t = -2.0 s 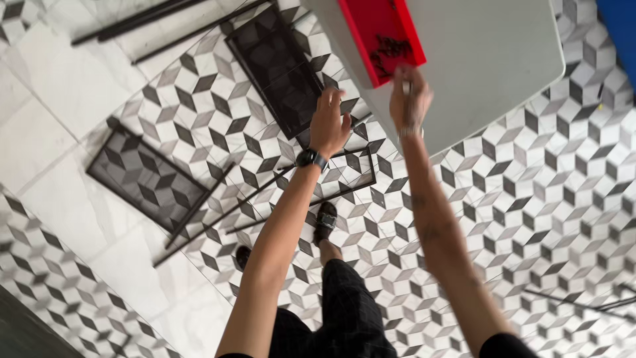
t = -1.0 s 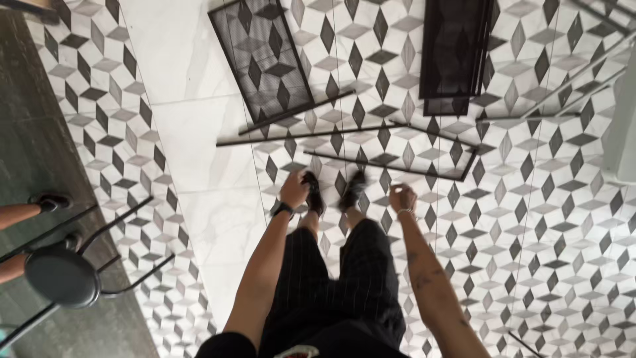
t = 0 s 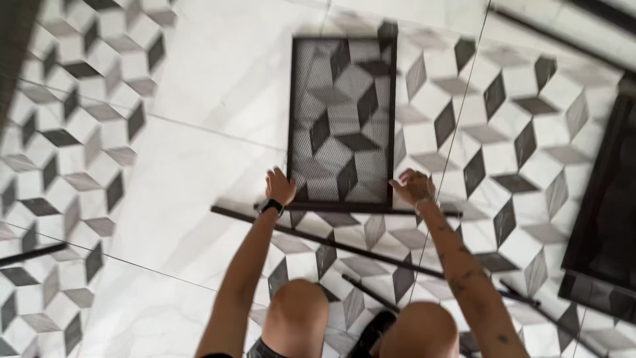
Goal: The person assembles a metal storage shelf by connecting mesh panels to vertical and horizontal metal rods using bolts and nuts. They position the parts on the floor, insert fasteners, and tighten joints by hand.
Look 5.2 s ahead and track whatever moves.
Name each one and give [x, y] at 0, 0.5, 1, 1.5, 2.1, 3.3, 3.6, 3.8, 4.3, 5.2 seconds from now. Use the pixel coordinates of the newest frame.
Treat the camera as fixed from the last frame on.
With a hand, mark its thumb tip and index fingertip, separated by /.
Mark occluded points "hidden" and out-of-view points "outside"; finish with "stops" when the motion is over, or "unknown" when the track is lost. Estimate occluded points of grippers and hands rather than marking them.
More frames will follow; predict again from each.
black mesh shelf panel: [342, 121] [342, 121] [342, 121] [342, 117] [365, 133] [604, 226] [601, 237] [600, 253] [575, 265] [575, 265]
shorter dark metal rod: [360, 210] [361, 209] [361, 232] [360, 233] [360, 233] [360, 233] [360, 233] [360, 233] [360, 233] [380, 272]
long dark metal rod: [376, 257] [376, 257] [376, 257] [376, 257] [376, 257] [376, 257] [376, 257] [376, 257] [376, 257] [357, 267]
left hand: [297, 176]/[277, 164] [315, 213]/[314, 197] [316, 213]/[316, 211] [304, 176]/[282, 168] [316, 174]/[309, 175] [557, 234]/[532, 225] [568, 239]/[544, 223] [568, 242]/[549, 239] [384, 226]/[392, 207] [369, 278]/[376, 260]
right hand: [386, 181]/[397, 178] [397, 217]/[403, 203] [400, 245]/[406, 234] [385, 181]/[397, 177] [423, 198]/[424, 204] outside outside outside [451, 262]/[461, 249] [462, 302]/[467, 292]

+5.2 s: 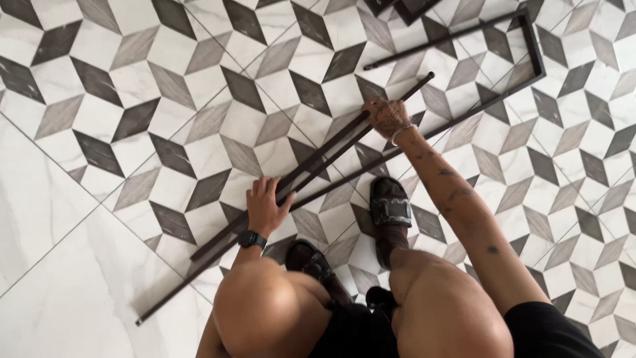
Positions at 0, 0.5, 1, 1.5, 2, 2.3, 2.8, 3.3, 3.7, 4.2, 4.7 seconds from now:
black mesh shelf panel: [386, 4] [386, 4] [386, 4] [386, 4] outside outside stops
shorter dark metal rod: [288, 180] [322, 156] [365, 128] stops
left hand: [293, 194]/[279, 177] [295, 184]/[290, 172] [298, 185]/[294, 174] [272, 146]/[264, 114] [273, 149]/[264, 113] [266, 152]/[255, 131] outside/[132, 312] unknown
right hand: [372, 118]/[367, 107] [375, 124]/[372, 113] [372, 108]/[373, 101] [378, 6]/[378, 26] [399, 9]/[416, 31] [391, 68]/[402, 70] outside unknown

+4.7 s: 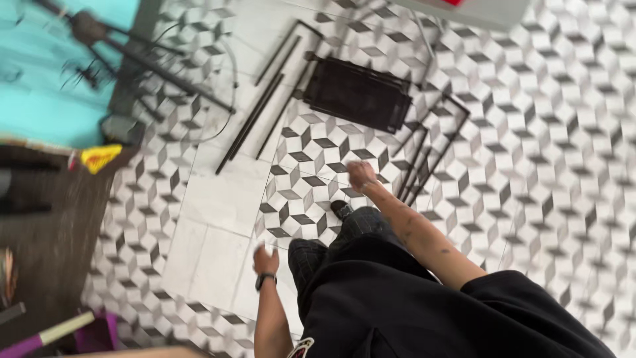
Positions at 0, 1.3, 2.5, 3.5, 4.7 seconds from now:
black mesh shelf panel: [358, 92] [358, 92] [359, 100] [357, 101] [363, 137]
left hand: [279, 241]/[262, 233] [294, 161]/[301, 141] [319, 108]/[308, 100] [308, 114]/[306, 107] [316, 126]/[317, 127]
right hand: [346, 171]/[346, 168] [350, 176]/[353, 169] [395, 131]/[400, 136] [398, 132]/[398, 143] [407, 172]/[403, 183]

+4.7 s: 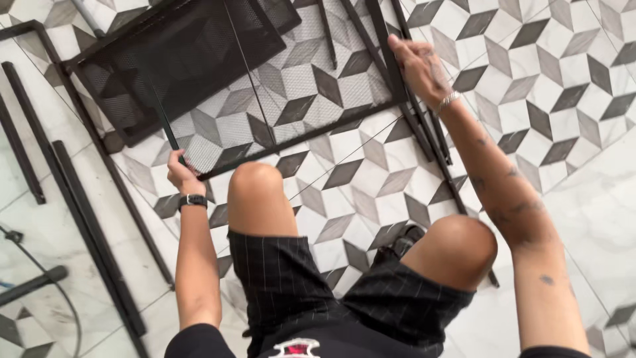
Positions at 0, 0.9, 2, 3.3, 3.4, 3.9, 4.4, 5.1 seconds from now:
black mesh shelf panel: [260, 85] [279, 133] [298, 151] [292, 149] [290, 148] [292, 148] [301, 151] [300, 158]
shorter dark metal rod: [383, 72] [383, 72] [383, 72] [383, 72] [383, 72] [379, 79] [365, 84] [384, 56]
left hand: [180, 153]/[184, 155] [222, 227]/[221, 233] [279, 202]/[245, 190] [401, 236]/[386, 196] [401, 235]/[386, 196] [402, 244]/[382, 200] [404, 242]/[385, 198] [398, 183]/[395, 208]
right hand: [395, 38]/[406, 69] [381, 69]/[382, 74] [336, 164]/[334, 145] [418, 133]/[424, 130] [415, 140]/[422, 134] [399, 144]/[410, 137] [372, 134]/[388, 123] [397, 111]/[407, 107]

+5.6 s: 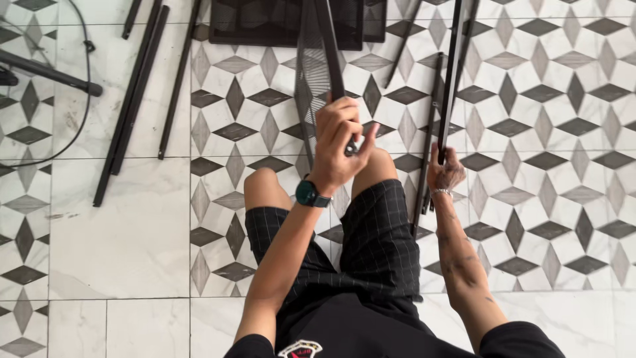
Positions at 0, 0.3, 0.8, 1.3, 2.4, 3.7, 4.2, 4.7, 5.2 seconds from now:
black mesh shelf panel: [322, 70] [324, 68] [304, 63] [310, 76] [293, 68] [287, 75] [286, 72] [288, 72] [282, 74]
shorter dark metal rod: [452, 75] [458, 76] [412, 83] [340, 77] [295, 120] [304, 133] [326, 122] [416, 79] [390, 134]
left hand: [378, 125]/[361, 133] [376, 138]/[357, 141] [347, 132]/[334, 142] [354, 140]/[344, 128] [334, 118]/[326, 107] [333, 127]/[310, 114] [324, 128]/[308, 101] [313, 133]/[310, 104] [300, 137]/[294, 112]
right hand: [435, 144]/[439, 152] [454, 129]/[461, 119] [421, 116]/[438, 106] [394, 114]/[411, 98] [386, 117]/[390, 122] [360, 129]/[368, 115] [382, 136]/[386, 119] [412, 91]/[416, 74] [388, 144]/[393, 144]

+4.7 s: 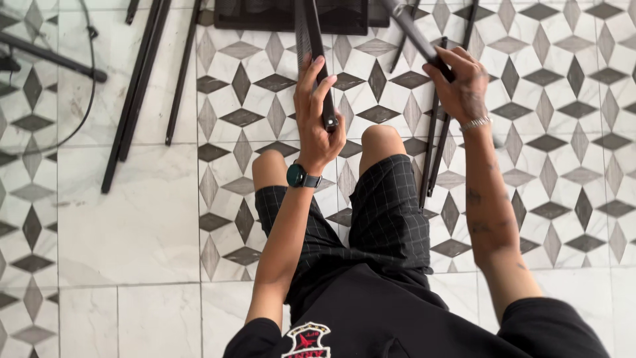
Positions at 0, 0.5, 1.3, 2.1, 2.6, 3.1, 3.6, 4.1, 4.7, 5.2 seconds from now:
black mesh shelf panel: [312, 45] [306, 47] [318, 27] outside outside outside [266, 9] [274, 37] [320, 73] [304, 76]
red plastic tray of bolts: hidden hidden hidden hidden hidden hidden outside [355, 100] [339, 100] [342, 103]
shorter dark metal rod: [432, 55] [397, 120] [389, 103] stops
left hand: [333, 107]/[334, 77] [321, 111]/[318, 84] [331, 106]/[327, 85] [377, 51]/[342, 67] [376, 42]/[342, 63] [349, 33]/[317, 58] [307, 92]/[300, 99] [300, 130]/[293, 129] [331, 148]/[322, 148] [316, 174]/[317, 170]
right hand: [426, 68]/[430, 52] [394, 129]/[399, 129] [390, 110]/[410, 95] unknown

